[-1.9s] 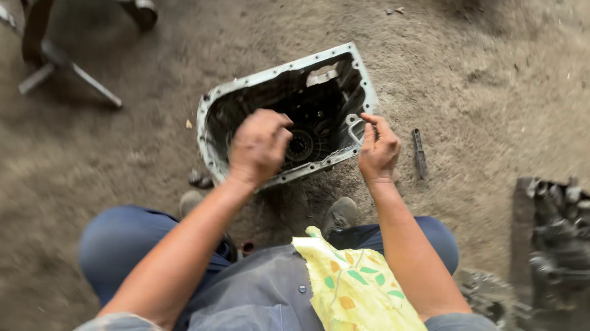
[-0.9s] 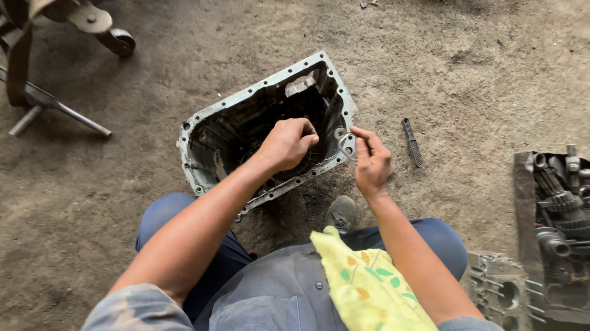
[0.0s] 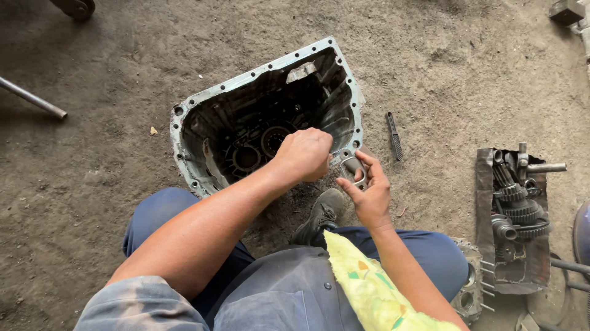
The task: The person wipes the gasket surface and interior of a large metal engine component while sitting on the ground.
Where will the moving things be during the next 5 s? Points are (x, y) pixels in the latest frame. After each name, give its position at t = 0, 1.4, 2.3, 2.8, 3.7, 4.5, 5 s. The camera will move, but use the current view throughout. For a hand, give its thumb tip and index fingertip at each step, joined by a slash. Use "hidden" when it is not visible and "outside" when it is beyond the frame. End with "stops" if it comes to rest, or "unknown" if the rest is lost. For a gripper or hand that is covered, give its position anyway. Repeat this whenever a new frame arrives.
small metal flange gasket plate: (353, 170) (355, 165) (350, 169) (338, 180) (349, 174) (345, 166) (353, 162)
left hand: (326, 155)/(321, 150) (266, 94)/(258, 74) (261, 88)/(260, 76) (258, 89)/(257, 73) (259, 92)/(258, 77) (260, 91)/(258, 75) (257, 94)/(254, 74)
right hand: (339, 179)/(356, 152) (341, 161)/(350, 147) (334, 167)/(343, 153) (331, 174)/(338, 159) (336, 171)/(343, 158) (339, 165)/(347, 151) (343, 158)/(348, 147)

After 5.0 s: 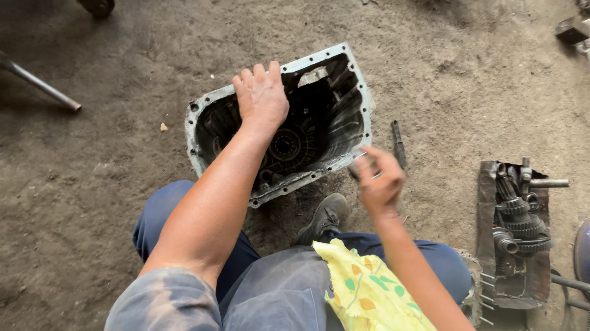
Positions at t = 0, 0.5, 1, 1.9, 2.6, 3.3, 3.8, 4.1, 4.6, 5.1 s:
small metal flange gasket plate: (366, 165) (371, 167) (361, 167) (354, 171) (363, 167) (364, 166) (361, 163) (367, 143) (355, 159) (365, 159)
right hand: (356, 159)/(362, 149) (359, 160)/(367, 147) (358, 163)/(364, 149) (349, 165)/(355, 154) (349, 165)/(357, 153) (352, 163)/(360, 150) (353, 161)/(357, 149) (365, 136)/(364, 135) (354, 146)/(350, 149) (367, 145)/(357, 147)

